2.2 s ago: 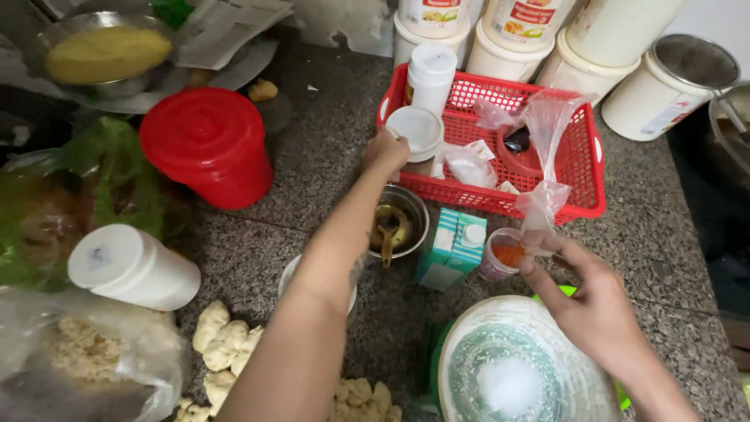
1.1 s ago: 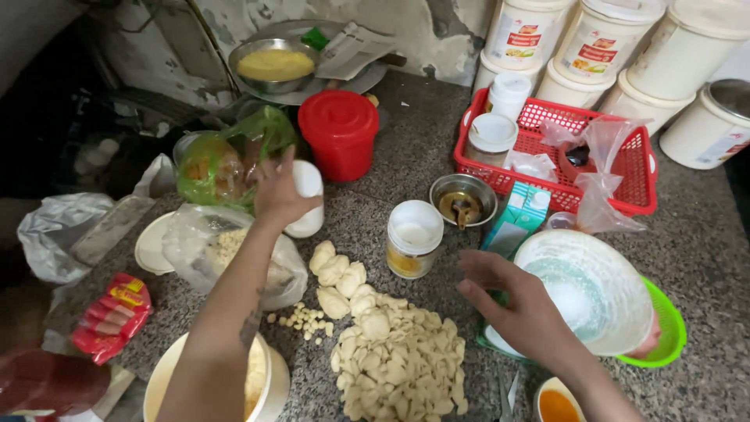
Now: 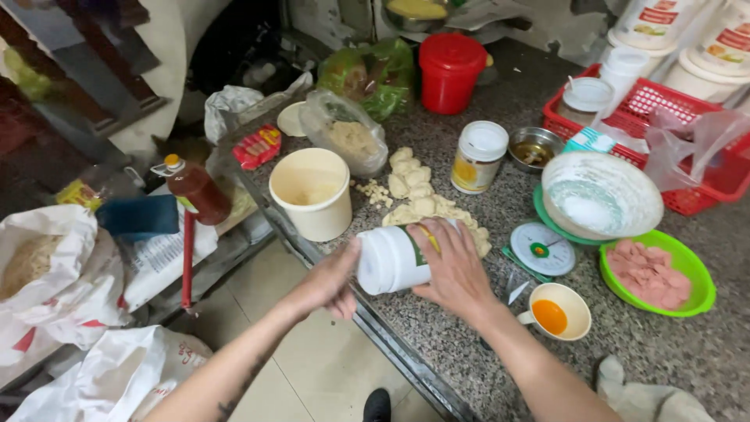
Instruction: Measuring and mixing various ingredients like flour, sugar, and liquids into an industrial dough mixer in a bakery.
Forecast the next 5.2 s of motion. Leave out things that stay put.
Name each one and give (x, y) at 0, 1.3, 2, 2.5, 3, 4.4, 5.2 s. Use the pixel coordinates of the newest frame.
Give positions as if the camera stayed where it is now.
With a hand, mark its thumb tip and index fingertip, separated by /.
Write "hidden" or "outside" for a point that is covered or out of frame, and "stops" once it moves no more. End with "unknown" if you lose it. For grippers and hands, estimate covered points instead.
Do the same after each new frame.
white plastic jar with green label: (404, 256) (466, 249) (501, 274) (550, 285) (625, 271) (681, 290) (719, 254)
small white plastic spoon: hidden (458, 263) (490, 267) (513, 270) (577, 244) (594, 193) (565, 178)
left hand: (365, 245)/(348, 242) (387, 256)/(381, 242) (476, 273)/(471, 270) (506, 269)/(502, 269) (529, 228)/(535, 231) (574, 191)/(576, 192) (539, 172)/(535, 177)
right hand: (418, 285)/(411, 226) (455, 281)/(500, 228) (488, 305)/(524, 247) (535, 322)/(585, 266) (577, 301)/(669, 257) (630, 307)/(739, 291) (673, 292)/outside

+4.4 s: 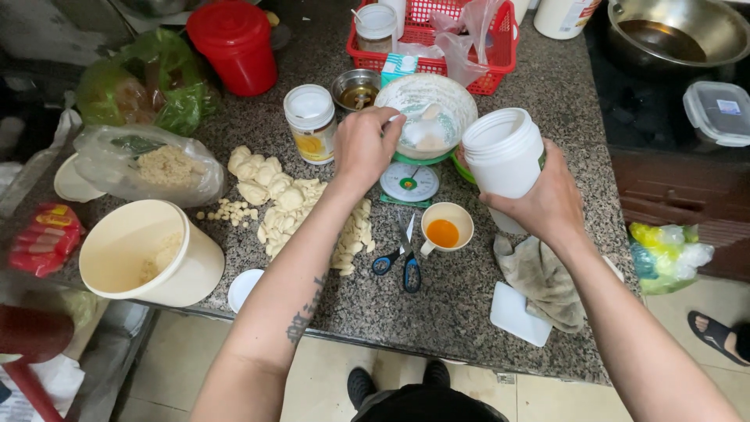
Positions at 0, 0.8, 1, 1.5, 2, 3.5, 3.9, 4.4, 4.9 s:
white plastic jar with green label: (507, 164) (517, 126) (515, 114) (504, 112) (493, 117) (512, 125) (510, 125) (495, 150) (359, 211)
small white plastic spoon: (414, 114) (386, 111) (390, 99) (470, 83) (477, 101) (401, 117) (401, 106) (472, 158) hidden
left hand: (398, 120)/(400, 120) (362, 117)/(361, 123) (356, 106)/(360, 115) (444, 86)/(449, 88) (465, 100)/(459, 112) (369, 121)/(373, 126) (361, 112)/(370, 120) (425, 132)/(427, 131) (271, 295)/(249, 257)
right hand: (483, 196)/(540, 141) (504, 166)/(554, 99) (503, 152)/(548, 86) (510, 146)/(529, 70) (503, 151)/(514, 72) (508, 166)/(537, 105) (504, 166)/(535, 102) (489, 196)/(516, 121) (358, 265)/(373, 184)

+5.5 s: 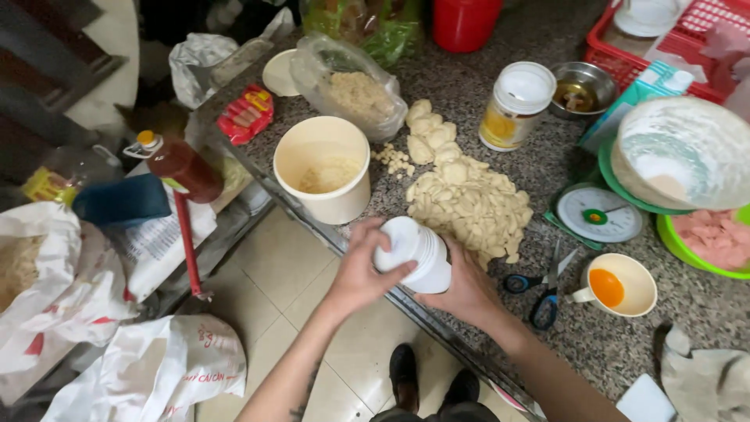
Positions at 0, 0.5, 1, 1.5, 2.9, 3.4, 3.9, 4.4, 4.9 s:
white plastic jar with green label: (422, 258) (414, 270) (415, 281) (427, 275) outside (705, 18) stops
white round jar lid: (396, 244) (393, 263) (407, 283) (418, 284) outside outside stops
open jar with yellow label: (516, 107) (516, 107) (516, 107) (516, 107) (516, 107) (516, 107) (512, 99) (509, 79) (531, 229)
left hand: (409, 260)/(385, 238) (411, 282)/(395, 237) (395, 329)/(428, 266) (441, 320)/(421, 240) outside (688, 3)/outside (508, 73)/(494, 73) (475, 74)/(467, 77) (490, 207)/(464, 193)
right hand: (414, 294)/(444, 234) (413, 306)/(423, 240) (419, 310)/(415, 243) (425, 307)/(424, 239) outside outside (652, 37)/(652, 27) (536, 132)/(571, 72) (481, 263)/(539, 184)

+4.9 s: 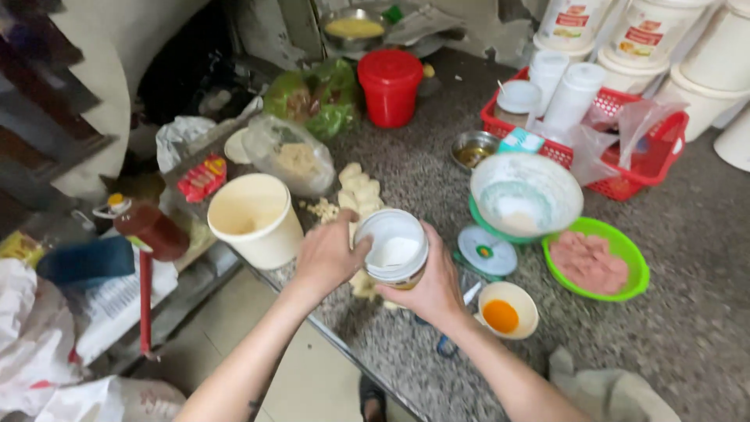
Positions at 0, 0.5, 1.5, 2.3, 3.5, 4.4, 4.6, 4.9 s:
open jar with yellow label: (393, 250) (411, 309) (438, 296) (499, 281) (525, 286) (457, 297) (466, 295) (483, 286)
translucent plastic scoop: hidden hidden (416, 284) (465, 263) (486, 201) (435, 286) (439, 279) (444, 263)
left hand: (371, 236)/(357, 228) (404, 321)/(394, 319) (395, 285)/(388, 303) (423, 261)/(424, 277) (448, 200)/(450, 209) (415, 277)/(409, 290) (414, 269)/(413, 282) (406, 248)/(408, 266)
right hand: (378, 290)/(421, 220) (408, 337)/(431, 272) (425, 332)/(472, 266) (474, 322)/(536, 253) (489, 318)/(560, 260) (442, 342)/(488, 271) (449, 338)/(498, 269) (461, 327)/(520, 261)

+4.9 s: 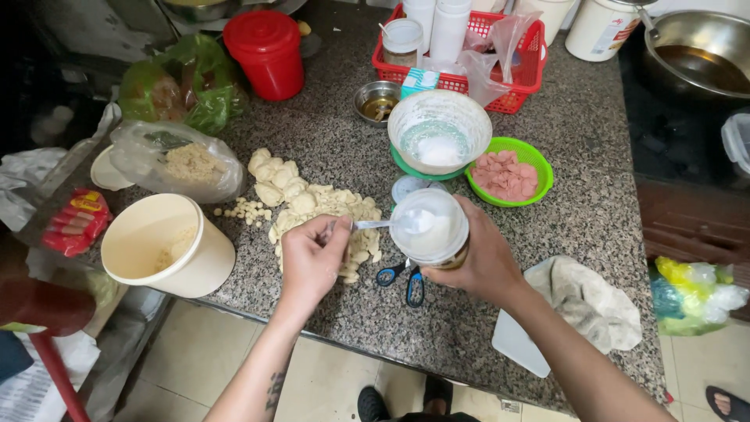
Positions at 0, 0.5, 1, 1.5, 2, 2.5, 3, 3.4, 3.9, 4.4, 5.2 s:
open jar with yellow label: (430, 231) (473, 220) (535, 158) (498, 8) (460, 5) (447, 53) (447, 53) hidden hidden hidden hidden
translucent plastic scoop: (389, 223) (405, 118) (484, 105) outside outside hidden hidden hidden hidden hidden hidden
flour-dusted translucent bowl: (439, 132) (439, 132) (439, 132) (439, 132) (439, 132) (439, 132) (441, 143) (349, 141) outside outside outside
left hand: (348, 222)/(356, 239) (379, 134)/(384, 140) (446, 89)/(444, 100) (459, 7)/(449, 25) (445, 5)/(437, 7) (425, 54)/(424, 54) (331, 166)/(326, 160) (244, 380)/(236, 355) outside outside outside
right hand: (422, 276)/(454, 196) (452, 254)/(498, 175) (504, 186)/(560, 115) (470, 41)/outside (481, 80)/(480, 52) (484, 69)/(485, 52) (485, 148)/(482, 149) (409, 138)/(400, 142) outside outside outside

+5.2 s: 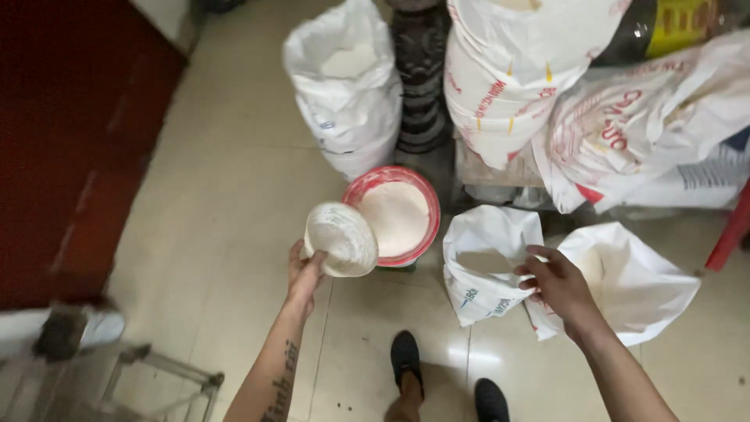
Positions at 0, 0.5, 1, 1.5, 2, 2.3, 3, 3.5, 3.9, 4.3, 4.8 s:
flour-dusted translucent bowl: (341, 239) (369, 199) (355, 191) (354, 202) (357, 212) (449, 225) (471, 243) hidden hidden hidden hidden
red basin of flour: (393, 216) (393, 216) (393, 216) (393, 216) (393, 216) (393, 216) (393, 216) (392, 217) (390, 252) (346, 307) outside
left hand: (328, 250)/(303, 242) (379, 213)/(358, 186) (365, 220)/(352, 186) (369, 230)/(347, 200) (370, 239)/(354, 207) (447, 237)/(426, 211) (340, 227)/(321, 220) (349, 233)/(346, 222) (337, 273)/(334, 264) (271, 372)/(278, 375) outside
right hand: (526, 261)/(526, 253) (494, 278)/(492, 271) (479, 268)/(481, 266) (485, 282)/(482, 275) (498, 292)/(494, 283) (508, 299)/(504, 294) (444, 253)/(451, 254) (435, 231)/(443, 225) (456, 245)/(457, 246) (422, 233)/(421, 239) outside

